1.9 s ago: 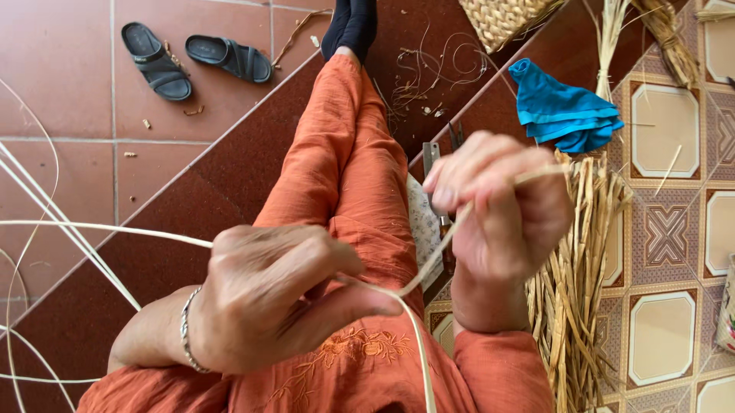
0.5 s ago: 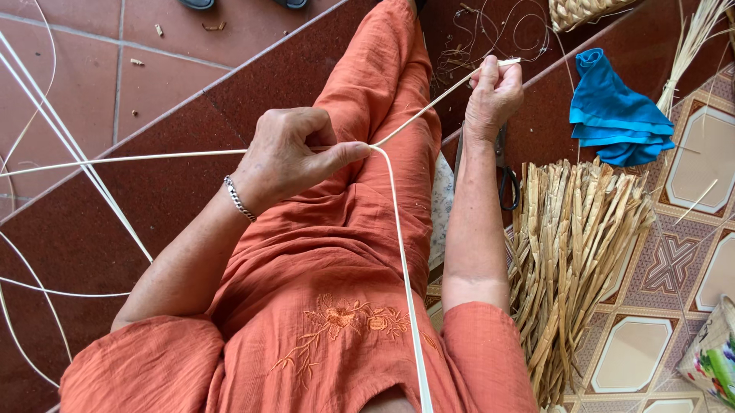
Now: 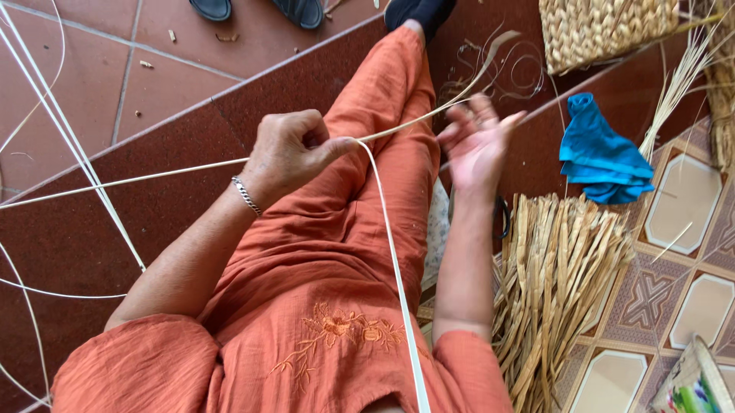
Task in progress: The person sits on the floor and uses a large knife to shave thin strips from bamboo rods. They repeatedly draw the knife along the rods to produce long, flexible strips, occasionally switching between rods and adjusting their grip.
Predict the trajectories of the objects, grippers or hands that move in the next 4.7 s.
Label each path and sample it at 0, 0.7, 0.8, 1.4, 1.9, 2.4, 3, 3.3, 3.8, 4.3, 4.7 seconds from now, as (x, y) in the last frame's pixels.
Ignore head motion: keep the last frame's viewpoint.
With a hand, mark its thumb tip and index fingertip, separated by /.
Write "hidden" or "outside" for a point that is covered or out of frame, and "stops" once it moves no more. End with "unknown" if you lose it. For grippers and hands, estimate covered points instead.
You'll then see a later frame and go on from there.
long thin tan bamboo strip: (356, 141) (408, 152) (404, 152) (380, 115) (362, 105) (340, 101) (398, 120) outside outside (515, 176) (442, 107)
pale split-off bamboo strip: (397, 275) (427, 270) (424, 270) (416, 239) (399, 205) (382, 191) (660, 235) outside (264, 333) (394, 313) (376, 290)
left hand: (356, 146)/(322, 149) (400, 163)/(367, 162) (394, 163)/(357, 161) (336, 126)/(335, 123) (345, 113)/(324, 112) (316, 103)/(306, 103) (388, 135)/(364, 129) outside (210, 279)/(221, 238) (269, 218)/(239, 214) (353, 174)/(334, 167)
right hand: (529, 107)/(473, 90) (422, 148)/(398, 147) (418, 144)/(394, 146) (408, 81)/(393, 91) (390, 54)/(377, 70) (401, 46)/(384, 54) (467, 101)/(425, 114) outside outside (581, 147)/(544, 152) (516, 43)/(494, 61)

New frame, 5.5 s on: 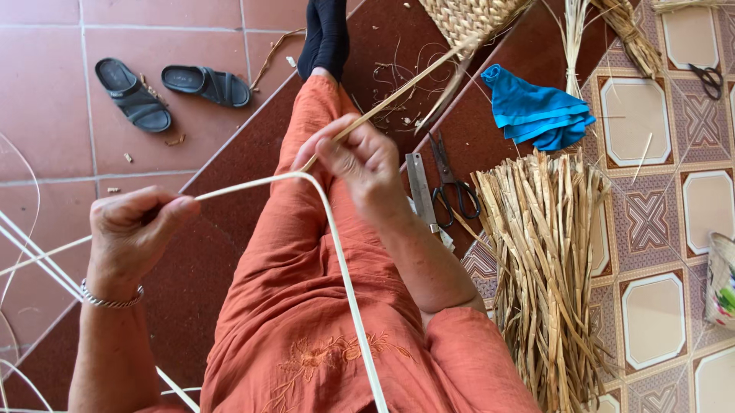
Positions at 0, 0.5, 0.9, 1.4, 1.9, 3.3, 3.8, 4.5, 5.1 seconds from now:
long thin tan bamboo strip: (339, 138) (313, 124) (302, 108) (364, 183) (418, 269) (348, 122) (345, 124) (303, 80) (276, 97)
pale split-off bamboo strip: (348, 281) (322, 285) (358, 278) (519, 277) hidden (320, 290) (346, 273) (320, 253) (291, 266)
left hand: (192, 199)/(188, 202) (234, 183)/(231, 182) (221, 172)/(224, 171) (284, 240)/(275, 233) (241, 367)/(240, 330) (269, 200)/(253, 198) (216, 189)/(211, 182) (213, 176)/(217, 171) (164, 209)/(168, 200)
right hand: (326, 146)/(316, 151) (315, 95)/(311, 103) (316, 79)/(301, 83) (336, 213)/(311, 219) (379, 373)/(341, 369) (403, 81)/(364, 86) (309, 155)/(298, 155) (278, 81)/(272, 88) (229, 104)/(221, 107)

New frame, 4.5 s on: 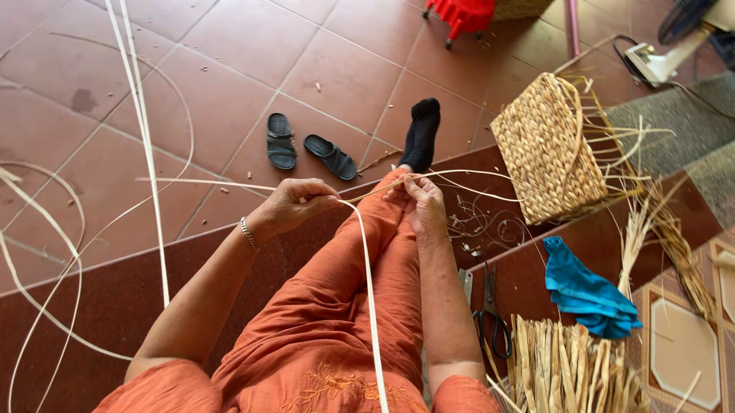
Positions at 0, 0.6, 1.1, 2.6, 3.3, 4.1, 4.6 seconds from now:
long thin tan bamboo strip: (425, 174) (398, 177) (293, 86) (503, 215) (373, 66) (336, 73) (315, 99)
pale split-off bamboo strip: (371, 298) (338, 301) (381, 153) hidden (329, 230) (300, 260) (328, 260)
left hand: (334, 203)/(336, 202) (285, 209)/(289, 205) (184, 156)/(190, 156) (166, 401)/(172, 377) (279, 225)/(255, 205) (219, 211)/(212, 215) (259, 189)/(251, 189)
right hand: (406, 168)/(400, 170) (363, 168)/(358, 168) (234, 108)/(224, 105) (427, 279)/(398, 327) (337, 122)/(325, 133) (309, 105)/(305, 115) (323, 135)/(293, 137)

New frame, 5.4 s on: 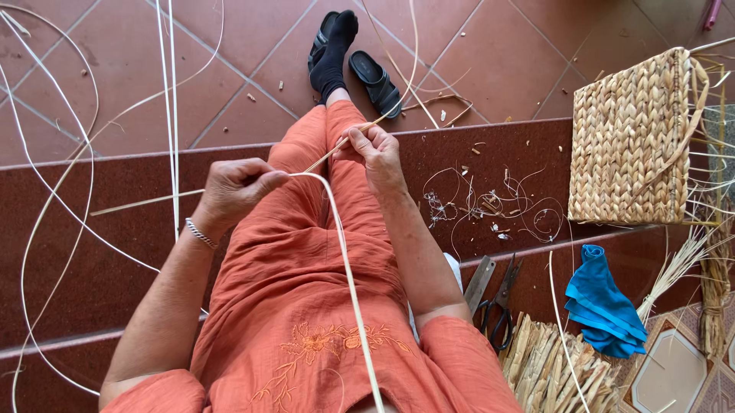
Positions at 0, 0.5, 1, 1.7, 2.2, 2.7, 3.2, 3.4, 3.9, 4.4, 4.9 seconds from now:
long thin tan bamboo strip: (408, 86) (475, 62) (486, 77) (473, 61) (504, 110) (495, 188) (498, 190) (498, 201) (480, 218) (497, 272) (531, 257)
pale split-off bamboo strip: (353, 293) (345, 278) (359, 281) (342, 253) (334, 238) (339, 213) (332, 212) (568, 165) (497, 272) (375, 314) (239, 361)
left hand: (285, 178)/(283, 177) (309, 165)/(292, 174) (308, 187)/(309, 190) (317, 162)/(298, 172) (315, 156)/(285, 171) (307, 145)/(290, 152) (301, 137)/(279, 152) (303, 142)/(289, 157) (324, 202)/(283, 205) (251, 346)/(236, 309) (216, 341)/(201, 300)
right hand: (351, 119)/(342, 125) (357, 133)/(332, 134) (351, 164)/(338, 172) (352, 119)/(345, 128) (318, 138)/(309, 139) (321, 116)/(316, 125) (320, 111)/(311, 112) (300, 130)/(289, 131) (347, 170)/(338, 179) outside (366, 309)/(356, 300)

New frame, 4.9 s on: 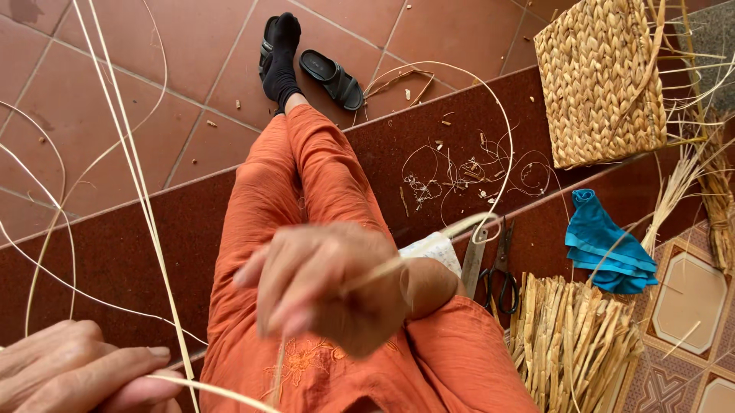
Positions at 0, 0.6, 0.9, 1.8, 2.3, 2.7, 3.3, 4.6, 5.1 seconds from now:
long thin tan bamboo strip: (482, 224) (462, 200) (465, 204) (421, 214) (399, 224) (397, 221) (404, 228) (395, 190) (387, 192)
pale split-off bamboo strip: (218, 392) (259, 351) (184, 384) (152, 199) hidden hidden hidden hidden hidden
large knife with wooden handle: (471, 273) (471, 273) (471, 273) (471, 273) (471, 273) (442, 275) (448, 266) (300, 221) (278, 245)
left hand: (190, 379)/(165, 343) (248, 320)/(232, 280) (176, 364)/(172, 336) (141, 217)/(135, 222) (308, 201)/(306, 189) (290, 214)/(287, 211) (301, 244)/(298, 240) (280, 222)/(275, 223) (268, 255)/(270, 246)
right hand: (307, 320)/(297, 313) (291, 135)/(286, 144) (312, 109)/(307, 120) (393, 216)/(387, 219) (461, 277)/(480, 267) (438, 285)/(463, 278) (453, 275)/(456, 273) (337, 234)/(327, 211) (300, 255)/(289, 238)

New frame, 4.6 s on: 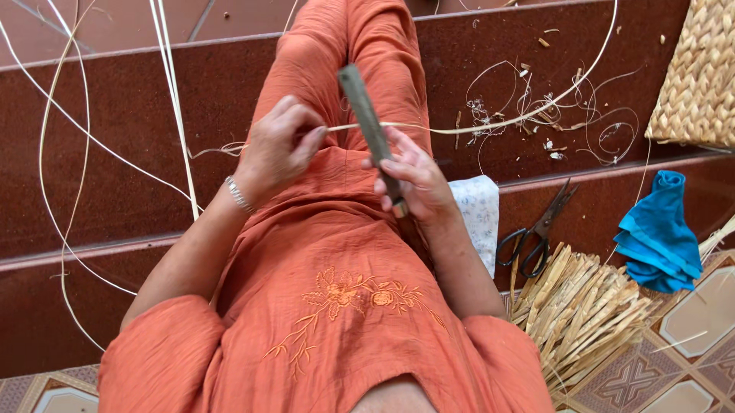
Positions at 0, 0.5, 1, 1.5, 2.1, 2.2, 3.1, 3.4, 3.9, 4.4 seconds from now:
long thin tan bamboo strip: (482, 126) (473, 126) (460, 107) (437, 91) (410, 95) (395, 107) (362, 137) (337, 151) (302, 157) (245, 181)
large knife with wooden handle: (385, 161) (340, 185) (367, 170) (354, 168) (357, 164) (362, 157) (368, 158) (376, 154) (365, 159) (391, 147)
left hand: (324, 130)/(317, 129) (302, 169)/(306, 157) (248, 197)/(254, 197) (257, 190)/(264, 176) (276, 197)/(276, 196) (256, 204)/(258, 203) (284, 184)/(284, 179) (235, 206)/(238, 199) (230, 195)/(234, 168) (239, 190)/(244, 184)
right hand: (390, 163)/(381, 128) (341, 179)/(330, 152) (371, 164)/(367, 142) (352, 161)/(351, 139) (353, 159)/(350, 140) (361, 153)/(359, 135) (362, 154)/(360, 138) (374, 149)/(375, 134) (355, 152)/(357, 136) (376, 136)/(376, 121)

